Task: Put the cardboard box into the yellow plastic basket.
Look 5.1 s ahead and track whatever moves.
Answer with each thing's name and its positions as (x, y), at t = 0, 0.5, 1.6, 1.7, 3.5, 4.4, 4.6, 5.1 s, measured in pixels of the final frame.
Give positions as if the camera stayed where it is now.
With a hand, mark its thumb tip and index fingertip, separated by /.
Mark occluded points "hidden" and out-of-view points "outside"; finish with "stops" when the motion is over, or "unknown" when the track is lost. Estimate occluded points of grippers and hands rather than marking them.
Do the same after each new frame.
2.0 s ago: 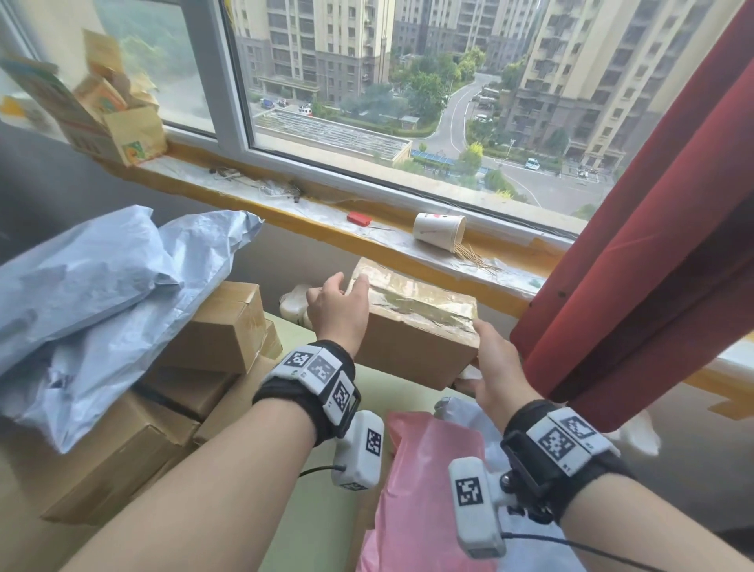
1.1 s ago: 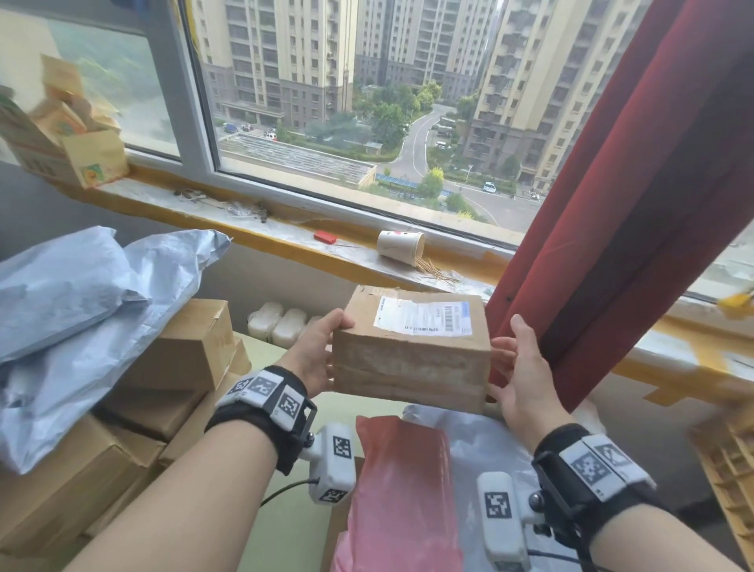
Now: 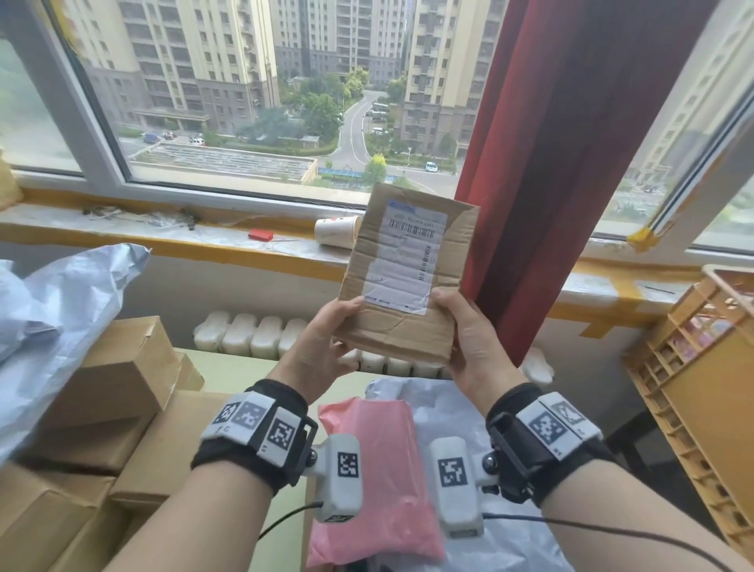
cardboard box with white label: (406, 271) (402, 323) (484, 342) (515, 348) outside outside outside outside
left hand: (362, 305)/(369, 302) (363, 330)/(379, 333) (437, 343)/(447, 342) (466, 353)/(473, 350) outside unknown
right hand: (428, 294)/(425, 289) (439, 349)/(430, 329) (519, 370)/(503, 343) (548, 375)/(530, 348) outside outside outside outside

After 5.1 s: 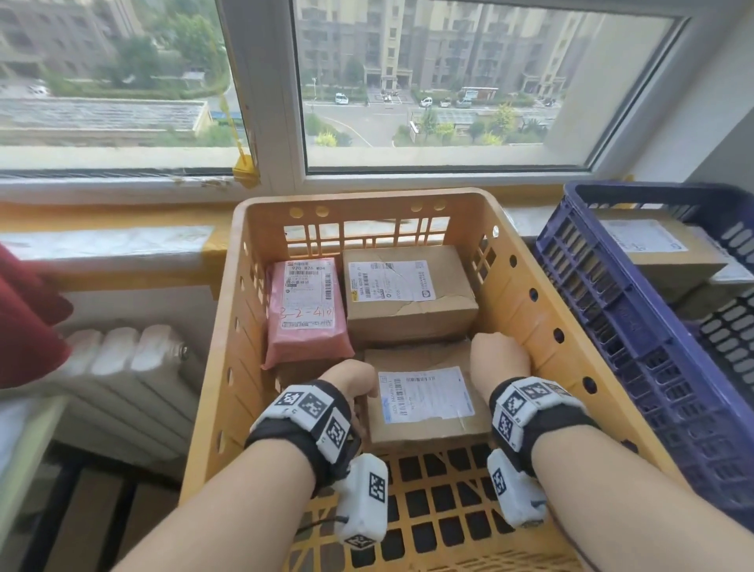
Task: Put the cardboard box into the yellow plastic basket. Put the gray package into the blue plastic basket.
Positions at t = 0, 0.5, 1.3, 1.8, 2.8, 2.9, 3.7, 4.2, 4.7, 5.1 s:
cardboard box with white label: (424, 397) (431, 395) (413, 424) (413, 424) hidden hidden hidden hidden hidden hidden
left hand: (368, 398)/(369, 396) (373, 393)/(371, 391) (348, 354)/(358, 342) (281, 338)/(296, 327) outside unknown
right hand: (491, 352)/(481, 360) (490, 353)/(483, 357) (426, 315)/(427, 320) (361, 296)/(362, 311) outside outside unknown

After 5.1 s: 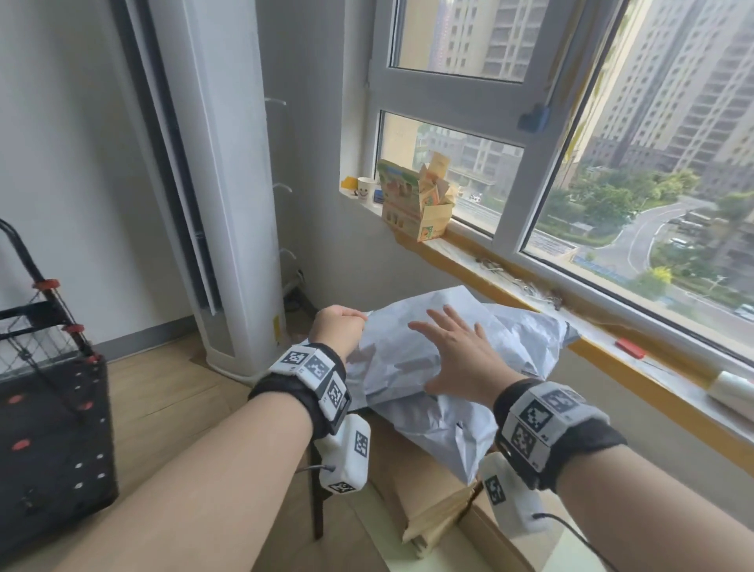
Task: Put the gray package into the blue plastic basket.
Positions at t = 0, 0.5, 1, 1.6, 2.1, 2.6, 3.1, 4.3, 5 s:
gray plastic mailer package: (424, 342) (431, 338) (444, 331) (487, 311) (525, 296) (664, 282) outside outside outside
left hand: (358, 327)/(371, 321) (361, 346)/(354, 332) (365, 319)/(374, 303) (397, 312)/(410, 281) (434, 288)/(429, 267) (458, 294)/(457, 279) (721, 324)/(672, 309) outside outside
right hand: (420, 379)/(408, 319) (406, 398)/(391, 328) (418, 375)/(404, 311) (465, 344)/(446, 320) (502, 328)/(499, 311) (709, 262)/(704, 269) outside outside outside

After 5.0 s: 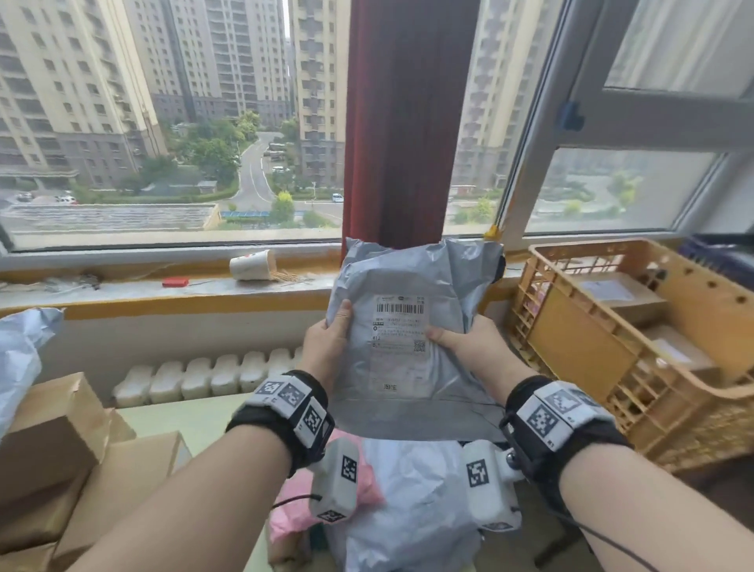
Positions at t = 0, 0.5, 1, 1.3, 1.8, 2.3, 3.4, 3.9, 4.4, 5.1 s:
gray plastic mailer package: (412, 340) (569, 388) outside outside outside outside outside outside outside outside
left hand: (351, 300)/(363, 322) (513, 338)/(495, 344) (690, 360)/(666, 348) outside outside outside outside outside outside/(727, 345) outside
right hand: (423, 328)/(435, 318) (569, 365)/(588, 369) outside outside outside outside outside outside outside outside

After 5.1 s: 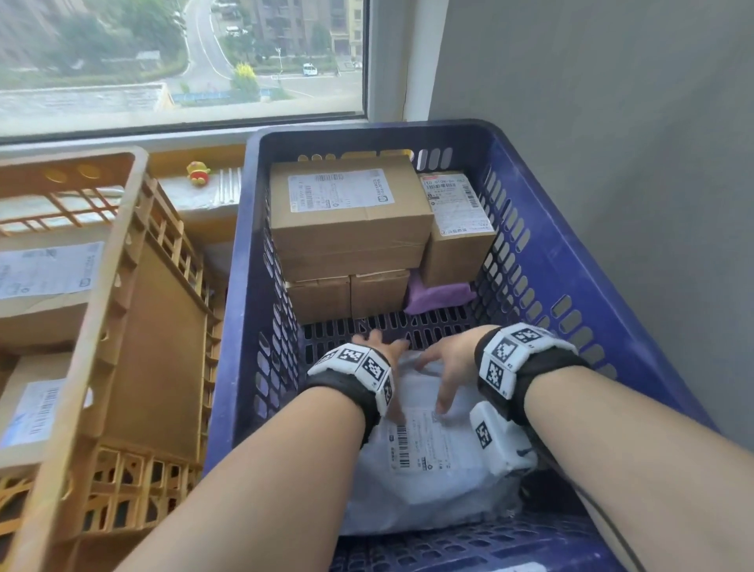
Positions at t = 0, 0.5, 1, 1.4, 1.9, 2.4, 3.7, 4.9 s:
gray plastic mailer package: (430, 451) (425, 454) (428, 454) (423, 452) (414, 448) (414, 448) hidden hidden
left hand: (398, 428)/(399, 352) (391, 431)/(388, 377) (389, 429)/(390, 370) (386, 414)/(389, 360) (394, 404)/(384, 378) (352, 326)/(340, 294) unknown
right hand: (444, 411)/(425, 368) (438, 418)/(417, 363) (438, 419)/(421, 367) (437, 427)/(418, 368) (429, 376)/(430, 343) (364, 297)/(364, 290) unknown

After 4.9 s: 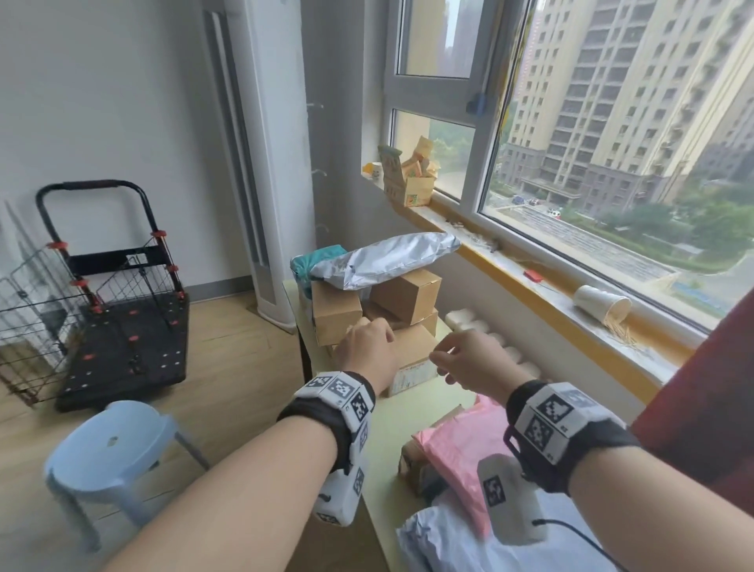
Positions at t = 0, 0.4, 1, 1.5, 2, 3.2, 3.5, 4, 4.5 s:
gray plastic mailer package: (383, 259) (383, 259) (381, 257) (382, 258) (384, 244) (498, 235) (541, 255) (547, 324) (607, 369)
left hand: (384, 343)/(395, 340) (356, 277)/(361, 267) (361, 254)/(353, 249) (349, 251)/(353, 256) (332, 243)/(349, 222) (423, 218)/(431, 210) (459, 213)/(473, 211) (546, 226)/(556, 212) (548, 303)/(528, 305)
right hand: (431, 352)/(431, 359) (392, 293)/(393, 300) (377, 263)/(385, 282) (371, 272)/(373, 273) (378, 247)/(384, 231) (529, 184)/(528, 187) (568, 234)/(626, 180) (579, 308)/(576, 305) (666, 373)/(671, 373)

